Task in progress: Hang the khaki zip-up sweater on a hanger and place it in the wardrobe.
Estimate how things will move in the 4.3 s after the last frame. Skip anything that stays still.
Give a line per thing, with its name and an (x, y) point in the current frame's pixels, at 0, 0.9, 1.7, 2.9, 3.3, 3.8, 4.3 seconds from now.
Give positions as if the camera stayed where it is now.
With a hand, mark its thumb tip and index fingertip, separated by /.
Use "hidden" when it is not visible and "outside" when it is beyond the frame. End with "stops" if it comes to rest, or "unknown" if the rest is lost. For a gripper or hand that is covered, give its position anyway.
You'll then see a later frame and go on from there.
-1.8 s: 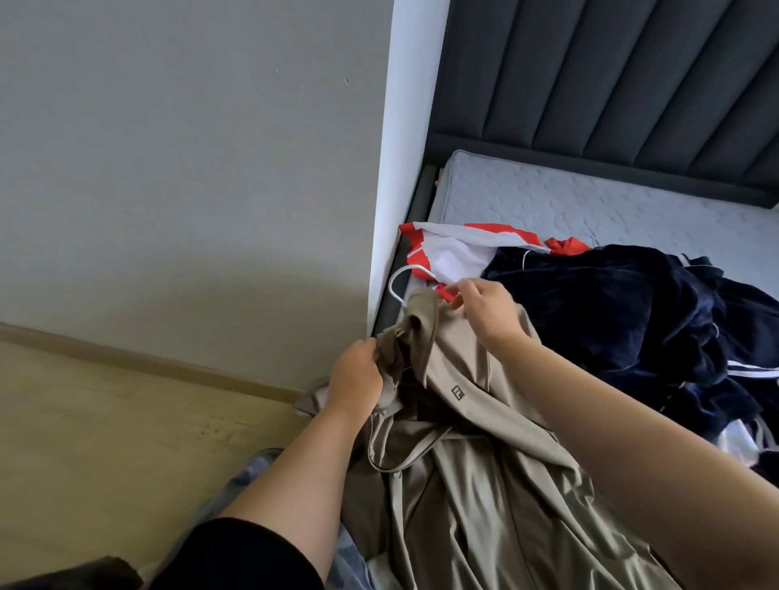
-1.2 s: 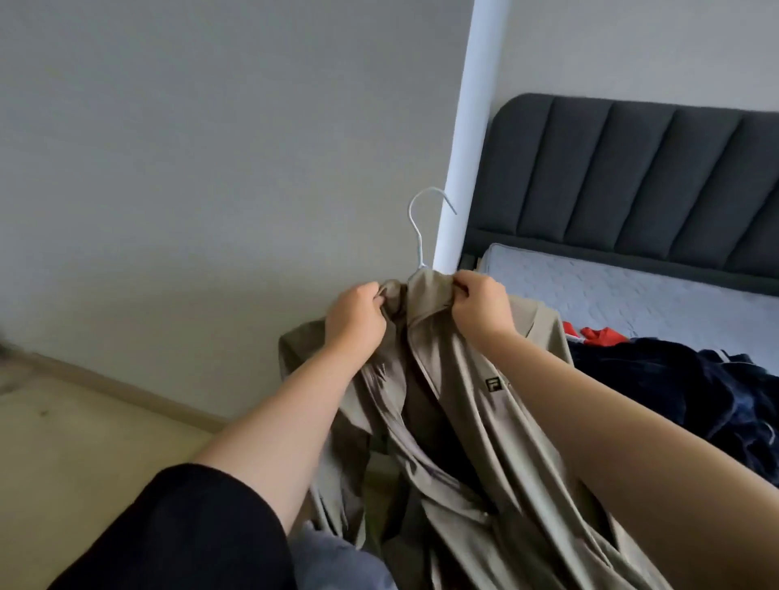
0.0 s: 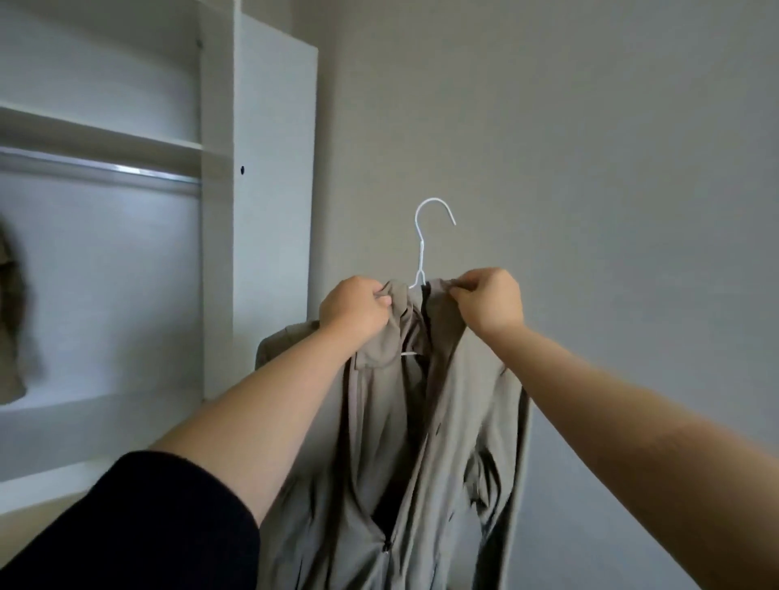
khaki zip-up sweater: (396, 468) (331, 503) (399, 500) (433, 499) (430, 510) (443, 495) (460, 505)
white wire hanger: (421, 280) (361, 309) (377, 315) (446, 356) (427, 348) (460, 313) (469, 334)
left hand: (379, 293)/(369, 311) (254, 316)/(254, 324) (352, 343)/(336, 356) (421, 373)/(410, 367) (404, 370)/(375, 369) (403, 328)/(392, 343) (434, 361)/(424, 385)
right hand: (451, 287)/(446, 295) (412, 341)/(411, 353) (468, 332)/(475, 329) (422, 328)/(433, 341) (474, 339)/(472, 360) (510, 334)/(517, 346) (522, 351)/(519, 352)

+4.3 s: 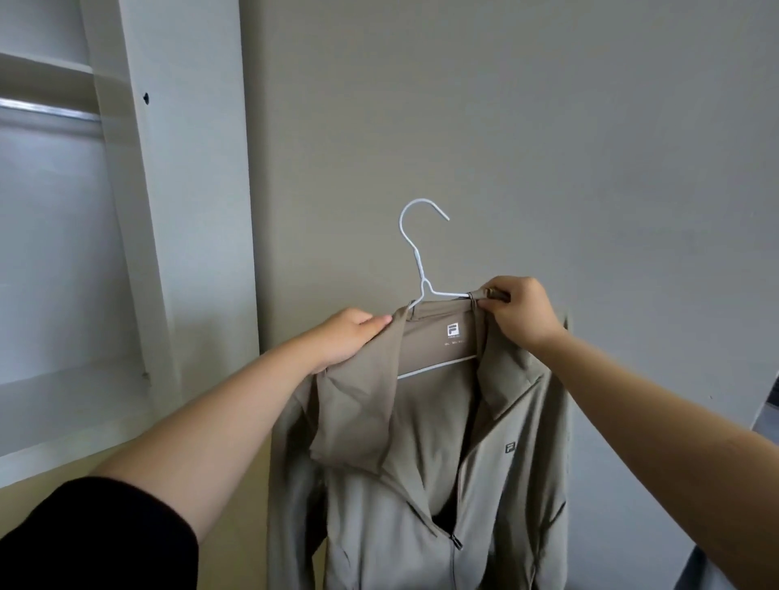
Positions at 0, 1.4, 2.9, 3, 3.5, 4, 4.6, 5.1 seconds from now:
khaki zip-up sweater: (420, 468) (404, 482) (435, 480) (442, 484) (452, 477) (656, 454) outside outside
white wire hanger: (425, 286) (407, 299) (458, 278) (463, 277) (465, 261) (690, 133) outside outside
left hand: (387, 319)/(377, 346) (361, 314)/(349, 326) (365, 288)/(365, 304) (410, 307)/(392, 331) (407, 292)/(392, 309) (603, 189)/(579, 203) outside outside
right hand: (482, 301)/(479, 302) (442, 320)/(459, 349) (514, 305)/(511, 315) (518, 303)/(514, 311) (544, 283)/(552, 311) outside unknown

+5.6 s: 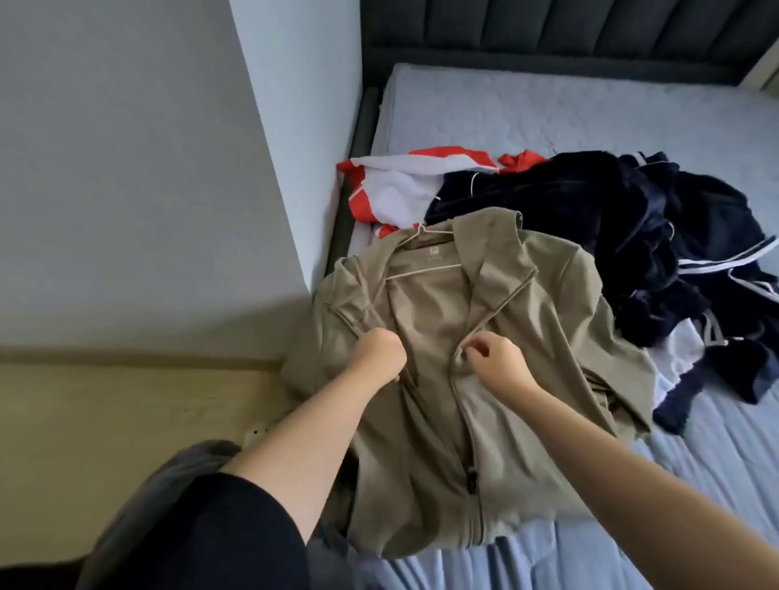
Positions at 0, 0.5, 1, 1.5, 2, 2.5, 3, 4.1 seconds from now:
khaki zip-up sweater: (463, 389) (465, 386) (461, 383) (458, 382) (452, 385) (453, 380) (456, 395) (455, 409)
left hand: (391, 356)/(401, 367) (415, 437)/(433, 451) (467, 459)/(460, 464) (461, 484)/(435, 471) (461, 431)/(440, 433) (458, 415)/(444, 415) (440, 418)/(425, 419) (419, 378)/(384, 377)
right hand: (469, 349)/(459, 351) (461, 492)/(460, 474) (468, 433)/(467, 440) (477, 401)/(470, 402) (460, 399)/(456, 402) (460, 379)/(457, 381) (450, 345)/(445, 347) (452, 285)/(446, 288)

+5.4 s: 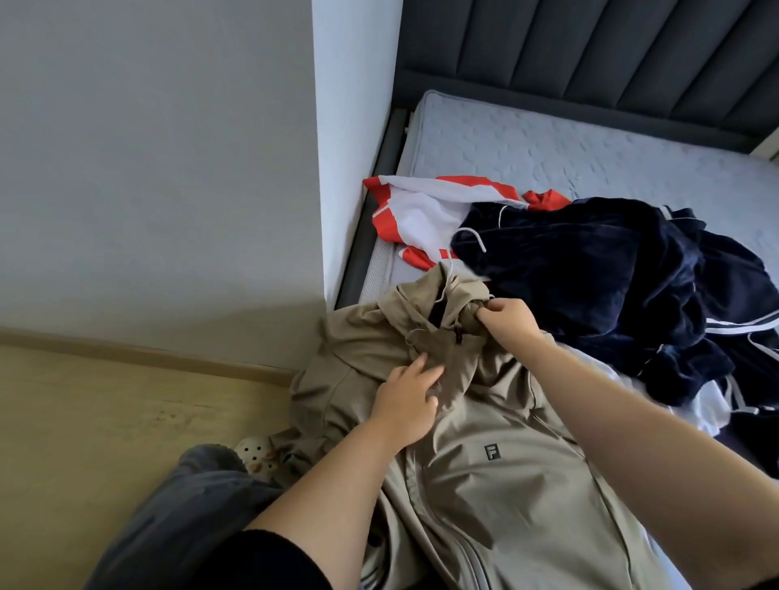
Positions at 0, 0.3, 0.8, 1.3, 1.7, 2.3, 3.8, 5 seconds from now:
khaki zip-up sweater: (475, 450) (475, 448) (309, 439) hidden hidden hidden hidden hidden
white wire hanger: (447, 280) (435, 241) hidden hidden hidden hidden hidden hidden
left hand: (432, 390)/(440, 356) (452, 376)/(434, 326) (292, 271)/(216, 174) unknown
right hand: (477, 312)/(483, 326) (483, 264)/(500, 280) outside unknown

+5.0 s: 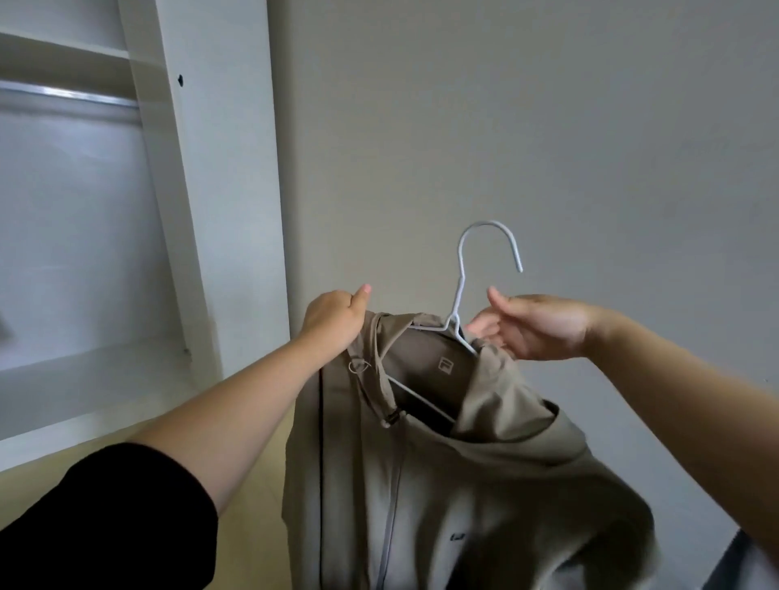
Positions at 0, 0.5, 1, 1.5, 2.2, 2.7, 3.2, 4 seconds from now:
khaki zip-up sweater: (444, 480) (421, 501) (434, 514) (428, 518) (454, 502) (420, 459) (430, 423) (419, 158)
white wire hanger: (453, 325) (442, 346) (438, 352) (421, 358) (474, 325) (443, 266) (439, 280) (415, 49)
left hand: (362, 279)/(345, 322) (364, 284)/(345, 318) (369, 284)/(358, 321) (358, 285)/(353, 325) (382, 291)/(357, 324) (346, 269)/(334, 298) (387, 305)/(379, 303) (374, 133)/(365, 134)
right hand: (478, 293)/(456, 343) (449, 387)/(429, 391) (458, 427)/(439, 425) (440, 413)/(421, 411) (450, 342)/(454, 341) (482, 300)/(496, 319) (480, 301)/(480, 310) (447, 128)/(447, 128)

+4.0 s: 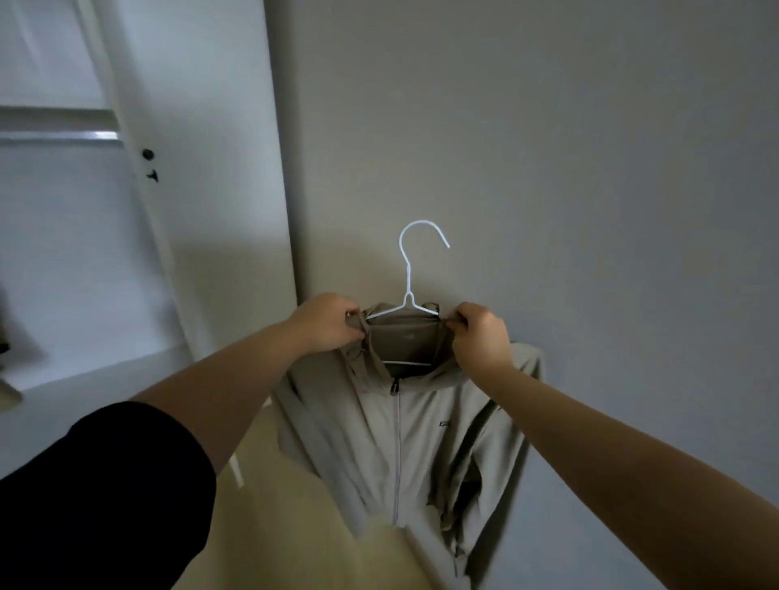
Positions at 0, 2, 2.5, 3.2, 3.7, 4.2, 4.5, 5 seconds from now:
khaki zip-up sweater: (408, 432) outside outside outside outside outside outside hidden
white wire hanger: (409, 300) outside outside outside outside outside hidden hidden
right hand: (458, 325)/(456, 333) outside outside outside outside (28, 206)/(60, 191) (51, 292)/(105, 264) (380, 439)/(456, 402)

